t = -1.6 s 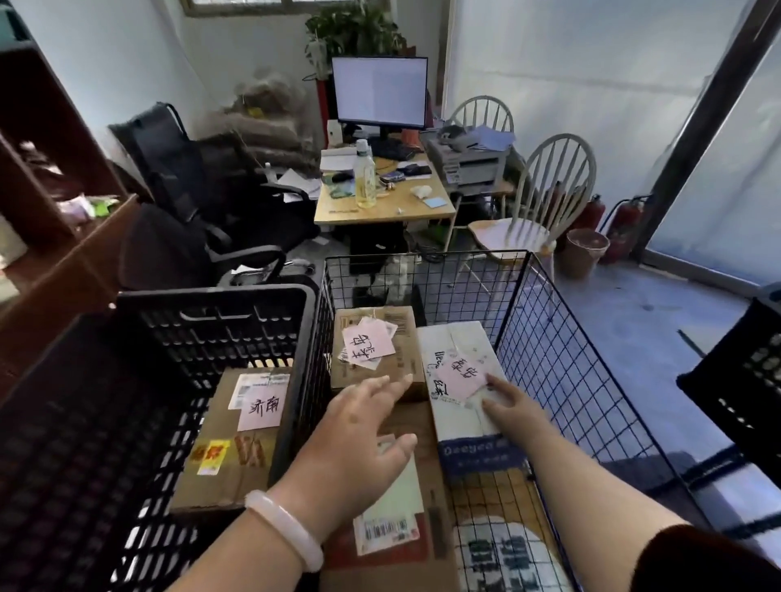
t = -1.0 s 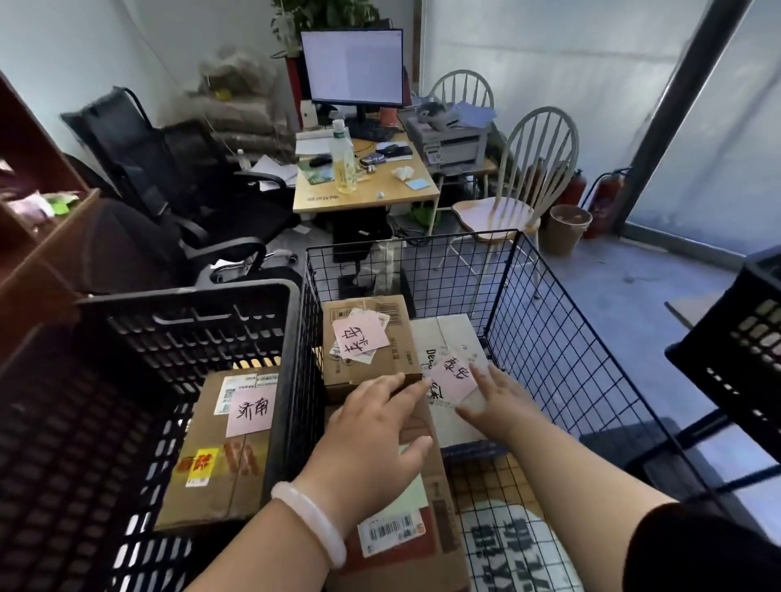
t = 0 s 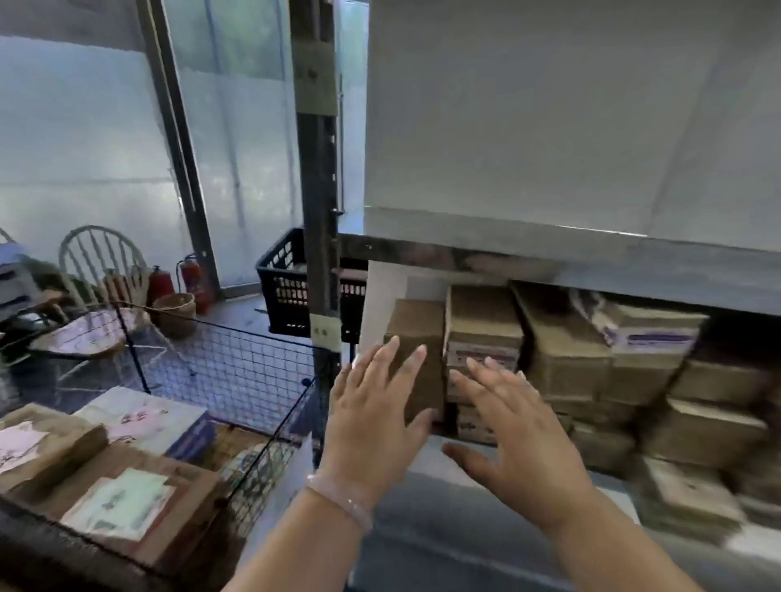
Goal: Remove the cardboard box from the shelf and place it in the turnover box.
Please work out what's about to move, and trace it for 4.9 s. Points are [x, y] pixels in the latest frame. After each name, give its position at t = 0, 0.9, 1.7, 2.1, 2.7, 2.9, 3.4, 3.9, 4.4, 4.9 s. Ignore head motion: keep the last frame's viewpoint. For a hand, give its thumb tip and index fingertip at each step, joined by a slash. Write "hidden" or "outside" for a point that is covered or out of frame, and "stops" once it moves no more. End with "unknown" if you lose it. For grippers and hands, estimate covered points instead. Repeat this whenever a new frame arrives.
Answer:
left hand: [434, 407]/[420, 341] outside outside outside outside outside outside outside outside outside
right hand: [442, 445]/[451, 369] outside outside outside outside outside outside outside outside outside

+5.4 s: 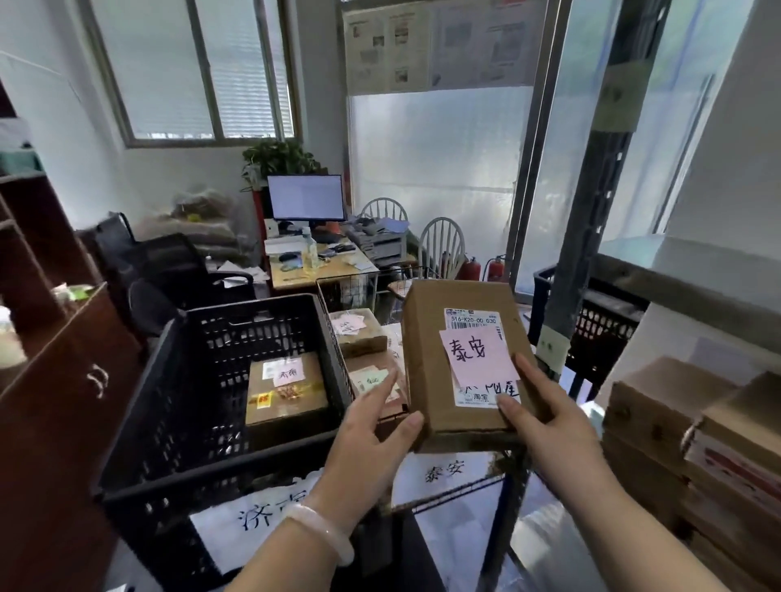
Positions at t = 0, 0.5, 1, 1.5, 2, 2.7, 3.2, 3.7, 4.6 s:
plain brown cardboard box with pink note: [470, 364] [401, 328] [374, 358] stops
left hand: [417, 411]/[394, 364] [366, 344]/[355, 312] [348, 317]/[341, 292] [423, 322]/[426, 289] [542, 398]/[556, 335] unknown
right hand: [499, 396]/[516, 351] [417, 327]/[424, 305] [382, 359]/[386, 335] [421, 336]/[441, 308] [532, 432]/[586, 378] unknown

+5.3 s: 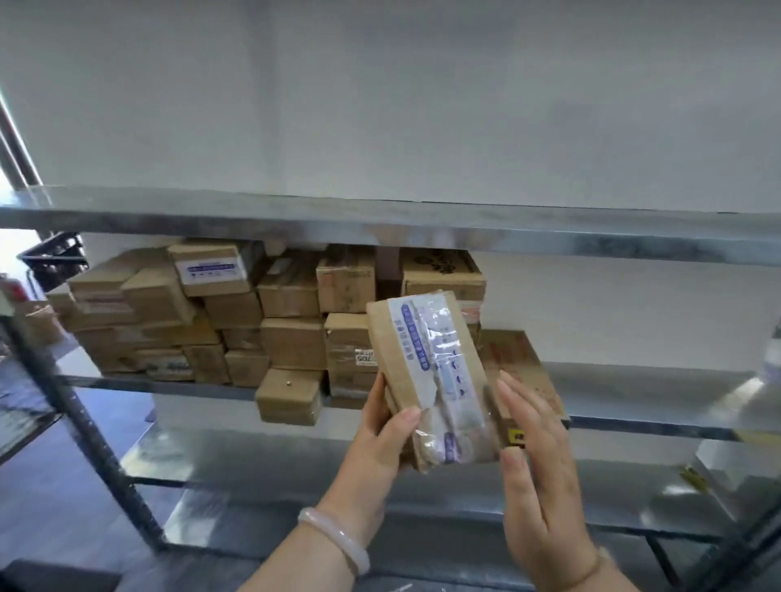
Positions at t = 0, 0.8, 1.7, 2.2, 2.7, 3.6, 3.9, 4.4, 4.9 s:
small cardboard box with white and blue tape: [433, 378] outside outside outside outside outside stops
left hand: [430, 409]/[410, 368] outside outside outside outside outside [42, 379]/[38, 319] [312, 454]/[328, 379] [472, 424]/[481, 367]
right hand: [502, 438]/[494, 383] [40, 435]/[60, 381] outside outside outside outside [32, 398]/[63, 329] [292, 479]/[346, 405] [468, 436]/[519, 387]

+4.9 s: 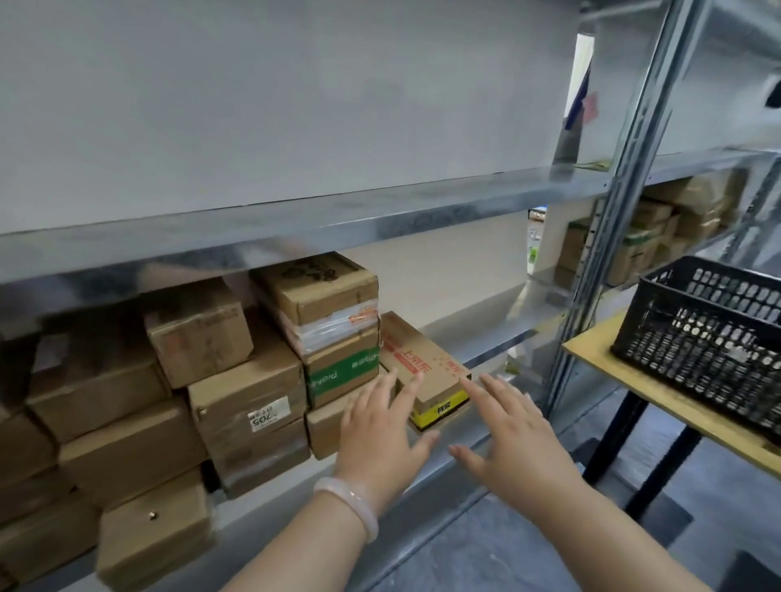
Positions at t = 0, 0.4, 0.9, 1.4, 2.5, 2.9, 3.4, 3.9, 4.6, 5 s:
long cardboard box with yellow tape and red print: [421, 366] [421, 366] [421, 366] [424, 356] outside outside outside hidden hidden hidden
left hand: [437, 425]/[417, 364] [444, 394]/[426, 353] [437, 358]/[414, 331] [437, 361]/[403, 346] outside unknown
right hand: [445, 441]/[464, 368] [457, 386]/[465, 341] [434, 353]/[433, 326] [442, 354]/[434, 339] [546, 516]/[495, 460] outside unknown

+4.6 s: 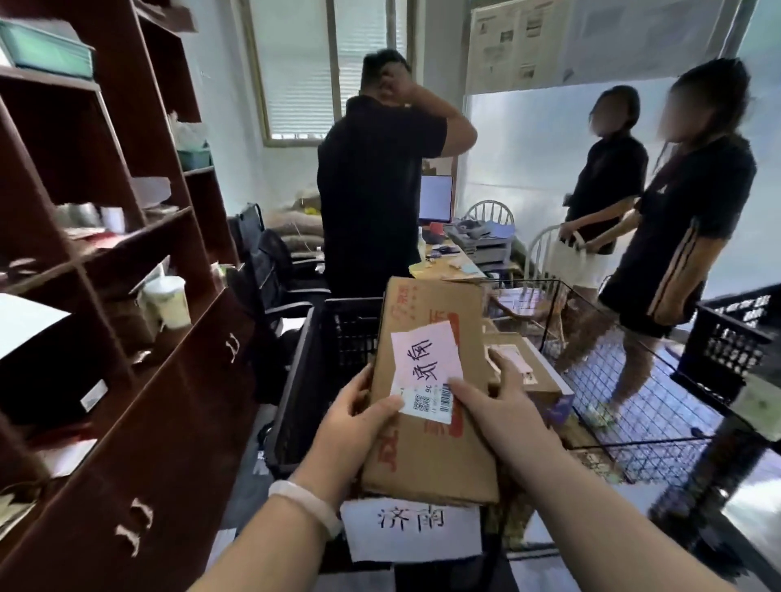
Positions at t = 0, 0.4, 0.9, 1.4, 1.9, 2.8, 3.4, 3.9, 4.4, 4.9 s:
long cardboard box with yellow tape and red print: [430, 388] [370, 362] [358, 358] [348, 373] [353, 378] stops
left hand: [401, 398]/[376, 366] [351, 353]/[325, 344] [350, 357]/[340, 331] [333, 359]/[327, 330] [373, 351]/[365, 316] outside unknown
right hand: [450, 374]/[488, 345] [387, 340]/[399, 322] [366, 348]/[382, 336] [355, 362]/[373, 353] [383, 349]/[395, 312] outside unknown

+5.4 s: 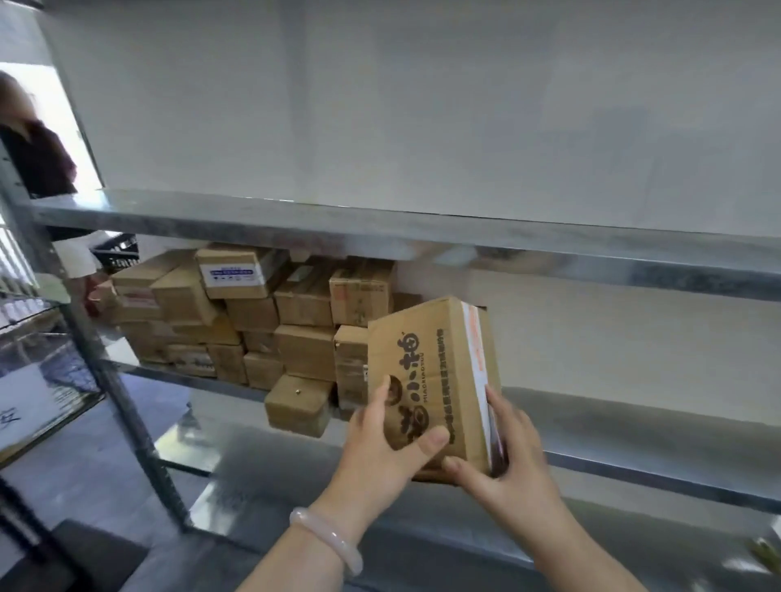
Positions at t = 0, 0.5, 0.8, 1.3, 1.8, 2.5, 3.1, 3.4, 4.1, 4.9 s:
cardboard box with black logo and white-orange tape: [433, 387] [257, 414] [98, 423] outside outside outside outside outside hidden hidden
left hand: [448, 432]/[386, 366] [199, 450]/[249, 437] [19, 460]/outside outside outside outside outside outside [27, 337]/[37, 287] [358, 405]/[377, 350]
right hand: [441, 465]/[484, 381] [309, 421]/[306, 402] [137, 446]/[180, 386] outside outside outside outside outside [34, 357]/[88, 305] [355, 427]/[408, 384]

